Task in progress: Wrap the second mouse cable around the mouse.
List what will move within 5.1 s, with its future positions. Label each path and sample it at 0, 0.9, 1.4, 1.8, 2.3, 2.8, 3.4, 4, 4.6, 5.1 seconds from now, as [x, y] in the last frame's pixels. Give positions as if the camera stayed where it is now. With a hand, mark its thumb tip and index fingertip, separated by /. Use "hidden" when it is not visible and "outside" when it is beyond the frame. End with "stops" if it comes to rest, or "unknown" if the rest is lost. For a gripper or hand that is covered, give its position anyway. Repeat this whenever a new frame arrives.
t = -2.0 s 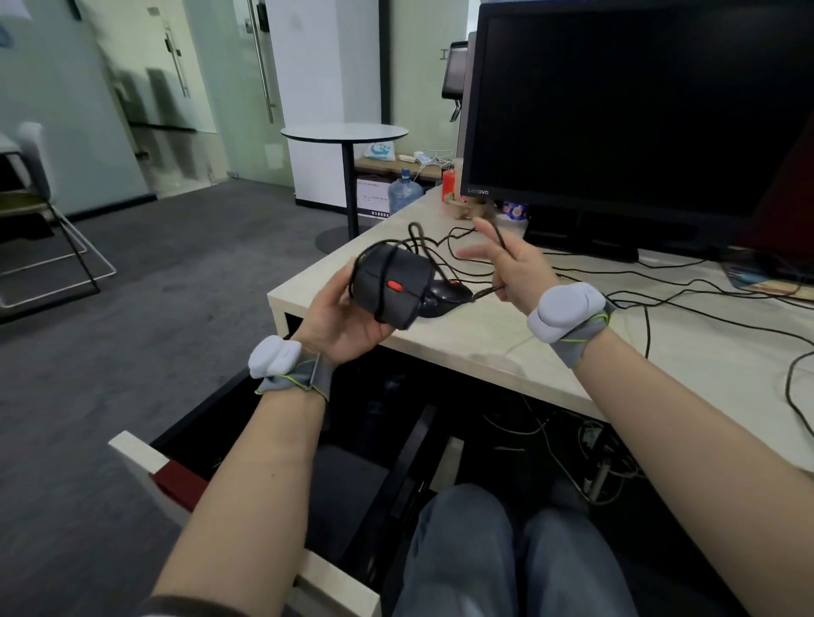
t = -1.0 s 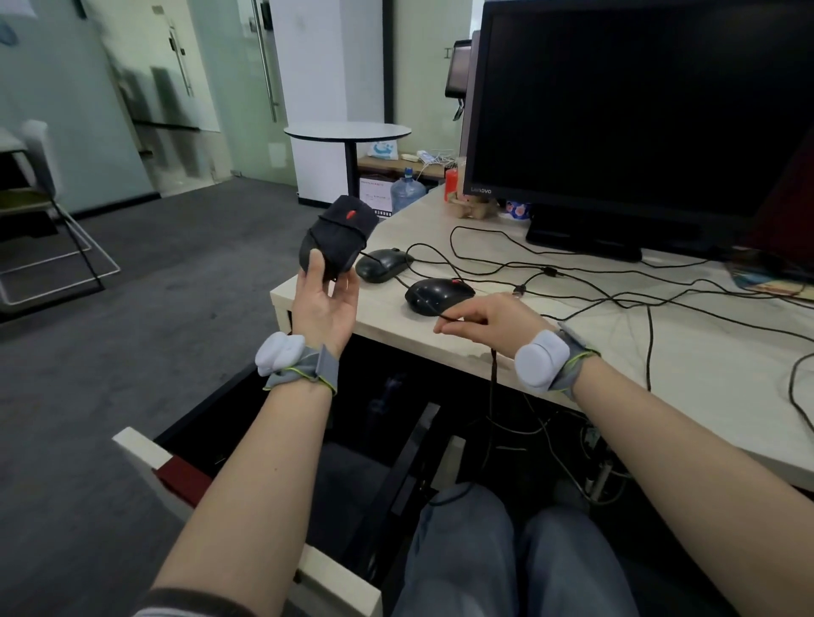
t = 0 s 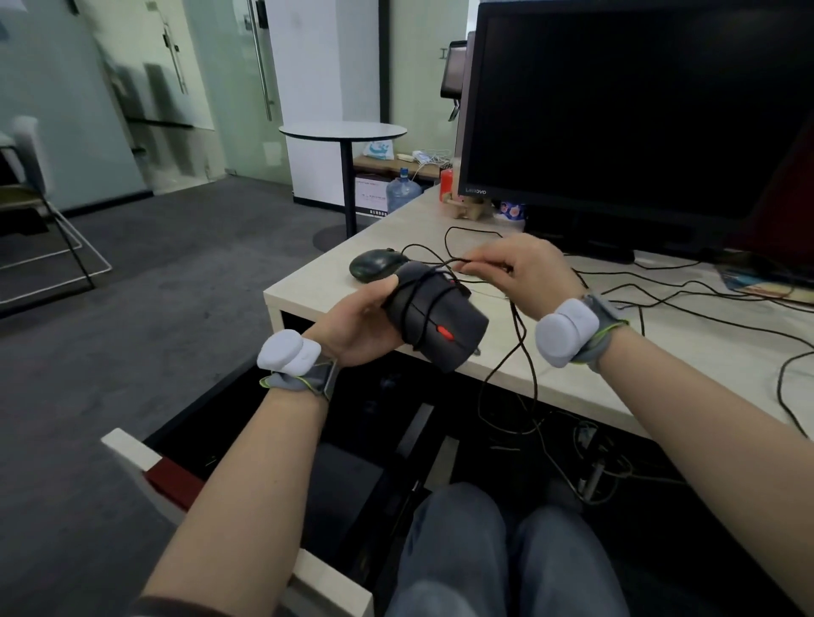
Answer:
black wired mouse with red wheel: [436, 315] [400, 268] [445, 325] [437, 283] [383, 224] [379, 266] [463, 315] [424, 250] [437, 282] [457, 307]
left hand: [410, 278]/[448, 279] [389, 265]/[382, 251] [420, 296]/[438, 283] [405, 260]/[442, 261] [346, 244]/[374, 240] [359, 261]/[359, 257] [425, 287]/[450, 283] [380, 250]/[403, 256] [413, 267]/[418, 250] [425, 286]/[441, 272]
right hand: [462, 264]/[455, 261] [400, 289]/[409, 286] [453, 285]/[459, 285] [455, 282]/[456, 295] [417, 289]/[410, 326] [420, 253]/[414, 280] [530, 175]/[508, 215] [420, 321]/[420, 340] [441, 233]/[441, 258] [434, 248]/[438, 254]

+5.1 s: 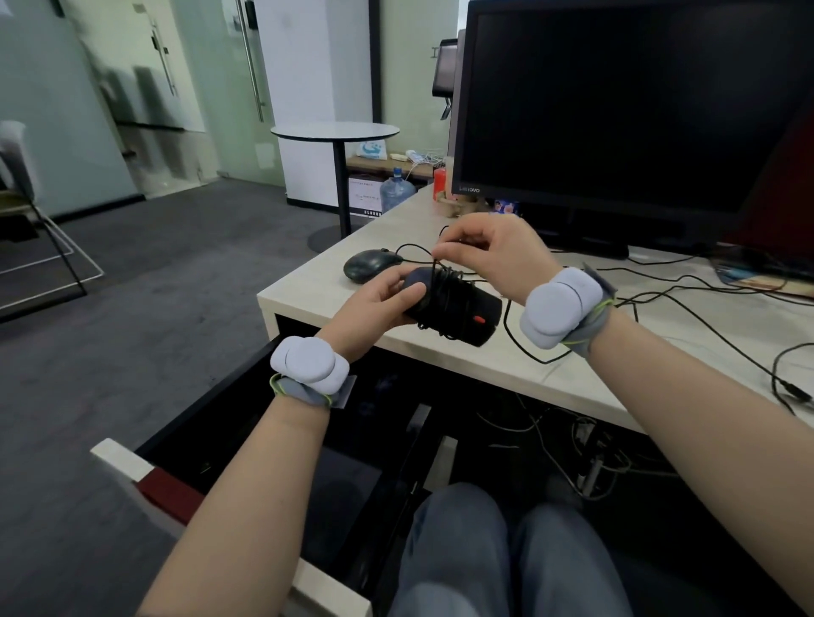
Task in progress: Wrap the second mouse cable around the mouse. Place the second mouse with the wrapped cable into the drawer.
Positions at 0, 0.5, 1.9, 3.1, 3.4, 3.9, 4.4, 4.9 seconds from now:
black wired mouse with red wheel: [453, 307] [447, 251] [452, 276] [462, 295] [455, 278] [403, 250] [415, 304] [388, 328]
left hand: [420, 285]/[435, 271] [410, 249]/[436, 241] [416, 267]/[432, 251] [415, 280]/[438, 273] [421, 262]/[438, 260] [373, 253]/[379, 247] [385, 278]/[398, 279] [370, 280]/[396, 288]
right hand: [427, 247]/[432, 253] [456, 273]/[454, 283] [471, 276]/[461, 296] [439, 251]/[437, 250] [456, 231]/[449, 227] [438, 307]/[416, 303] [425, 273]/[427, 275] [403, 303]/[392, 310]

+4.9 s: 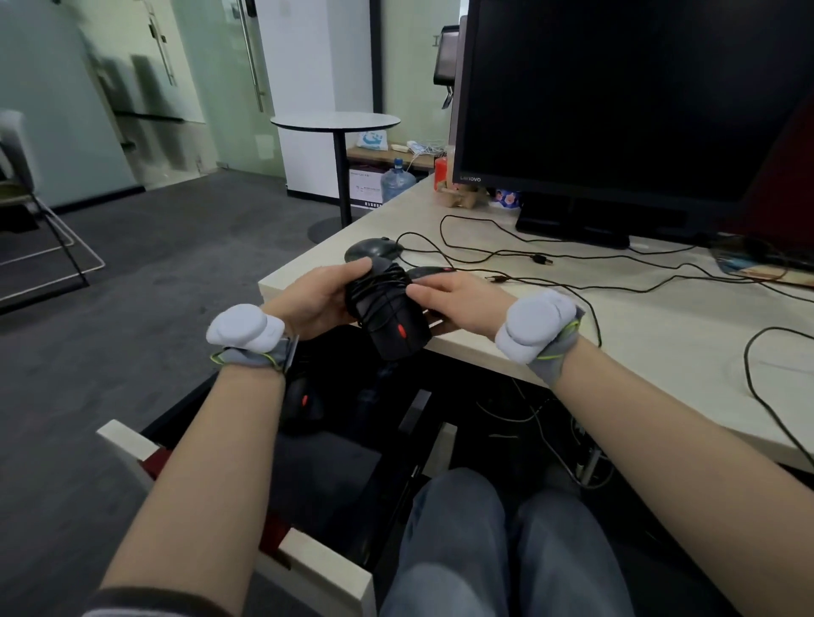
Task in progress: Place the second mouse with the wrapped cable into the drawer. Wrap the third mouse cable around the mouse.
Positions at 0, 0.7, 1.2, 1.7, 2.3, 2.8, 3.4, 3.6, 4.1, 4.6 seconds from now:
black wired mouse with red wheel: [388, 312] [352, 373] [365, 411] [370, 407] [363, 418] stops
glossy black wired mouse with red wheel: [429, 274] [429, 274] [429, 274] [429, 274] [429, 274] [434, 279] [467, 207] [481, 206] [488, 243] [508, 183]
left hand: [371, 266]/[396, 275] [360, 336]/[361, 353] [394, 376]/[371, 390] [393, 381]/[372, 372] [368, 365]/[357, 367] [432, 269]/[415, 254] [475, 239]/[431, 200] [478, 207]/[457, 188] [477, 166]/[475, 180] [385, 248]/[370, 261]
right hand: [403, 289]/[392, 296] [364, 363]/[379, 371] [389, 399]/[408, 392] [380, 407]/[408, 398] [374, 392]/[391, 382] [453, 280]/[467, 292] [452, 222]/[450, 234] [470, 216]/[467, 212] [481, 255]/[472, 241] [505, 199]/[493, 169]

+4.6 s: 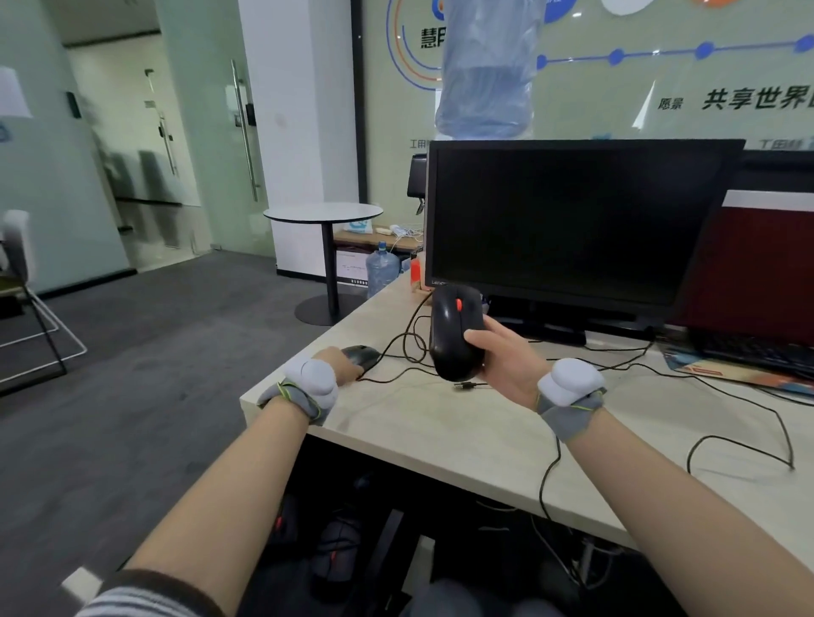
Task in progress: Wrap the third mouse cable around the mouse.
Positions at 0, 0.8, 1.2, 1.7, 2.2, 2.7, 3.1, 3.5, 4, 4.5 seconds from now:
glossy black wired mouse with red wheel: [457, 332] [486, 303] [463, 320] [425, 328] [424, 321] [411, 321] [405, 316] [430, 299] [432, 354] [430, 304]
left hand: [360, 366]/[347, 376] [429, 366]/[441, 386] [447, 398]/[449, 411] [414, 316]/[410, 311] [408, 311]/[408, 301] [391, 307]/[390, 306] [384, 310]/[378, 314] [432, 344]/[439, 363] [409, 325]/[414, 328] [414, 332]/[427, 338]
right hand: [459, 333]/[448, 309] [489, 301]/[488, 296] [475, 316]/[464, 310] [438, 323]/[421, 340] [452, 320]/[428, 343] [434, 336]/[425, 327] [429, 326]/[426, 322] [454, 311]/[454, 299] [461, 356]/[454, 338] [463, 321]/[455, 310]

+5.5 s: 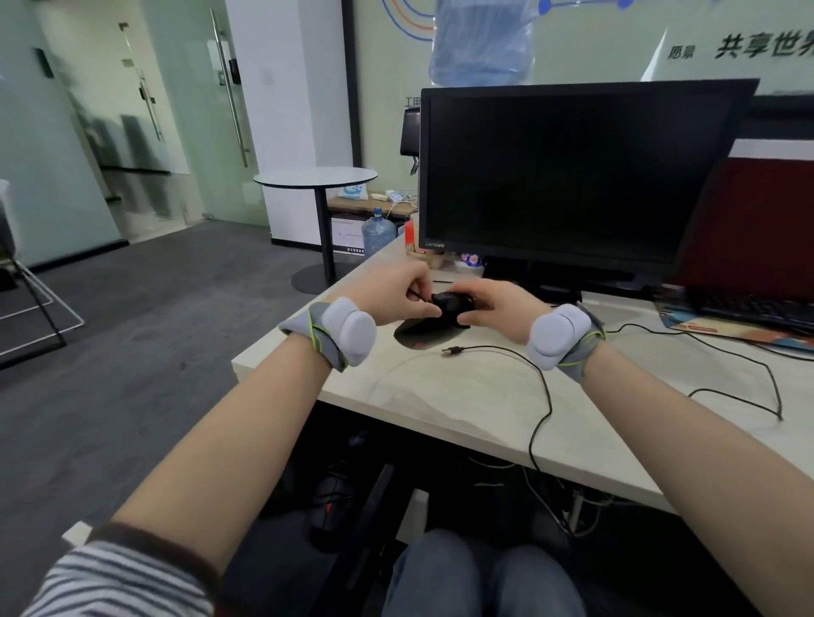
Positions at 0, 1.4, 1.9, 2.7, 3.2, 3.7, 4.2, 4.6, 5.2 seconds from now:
glossy black wired mouse with red wheel: [435, 319] [455, 294] [420, 301] [436, 260] [462, 268] [459, 316] [420, 301] [446, 257] [471, 305]
left hand: [440, 308]/[427, 297] [444, 286]/[437, 292] [422, 266]/[432, 266] [427, 296]/[434, 303] [460, 305]/[449, 318] [448, 286]/[438, 285] [403, 286]/[419, 278] [440, 305]/[454, 318] [460, 300]/[455, 314]
right hand: [458, 317]/[444, 289] [470, 291]/[462, 270] [461, 293]/[444, 292] [473, 275]/[463, 266] [492, 278]/[484, 257] [482, 316]/[470, 298] [466, 297]/[450, 283] [482, 278]/[473, 263] [488, 309]/[476, 293]

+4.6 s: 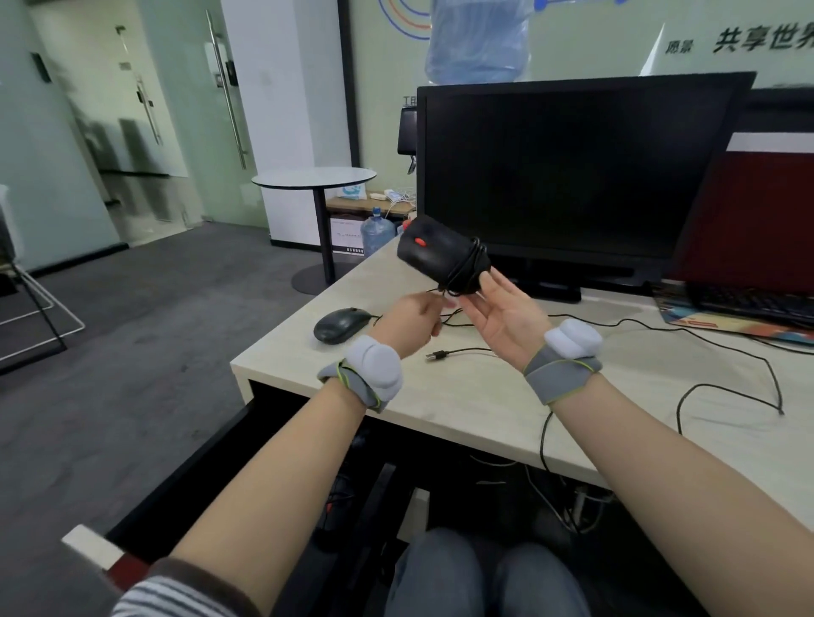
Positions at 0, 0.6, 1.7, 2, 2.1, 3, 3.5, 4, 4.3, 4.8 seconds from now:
glossy black wired mouse with red wheel: [443, 254] [469, 303] [475, 255] [462, 294] [461, 305] [426, 246] [468, 270] [440, 312] [435, 299] [475, 234]
left hand: [437, 303]/[452, 316] [457, 297]/[453, 311] [447, 311]/[448, 319] [447, 296]/[439, 300] [444, 300]/[430, 298] [411, 279]/[424, 285] [446, 280]/[445, 280] [439, 267]/[439, 265] [414, 282]/[429, 275] [441, 291]/[451, 299]
right hand: [479, 275]/[469, 260] [486, 306]/[474, 290] [508, 270]/[507, 252] [487, 297]/[475, 276] [480, 304]/[467, 287] [468, 266]/[454, 253] [498, 276]/[487, 256] [483, 303]/[461, 286] [479, 292]/[457, 282] [510, 256]/[508, 241]

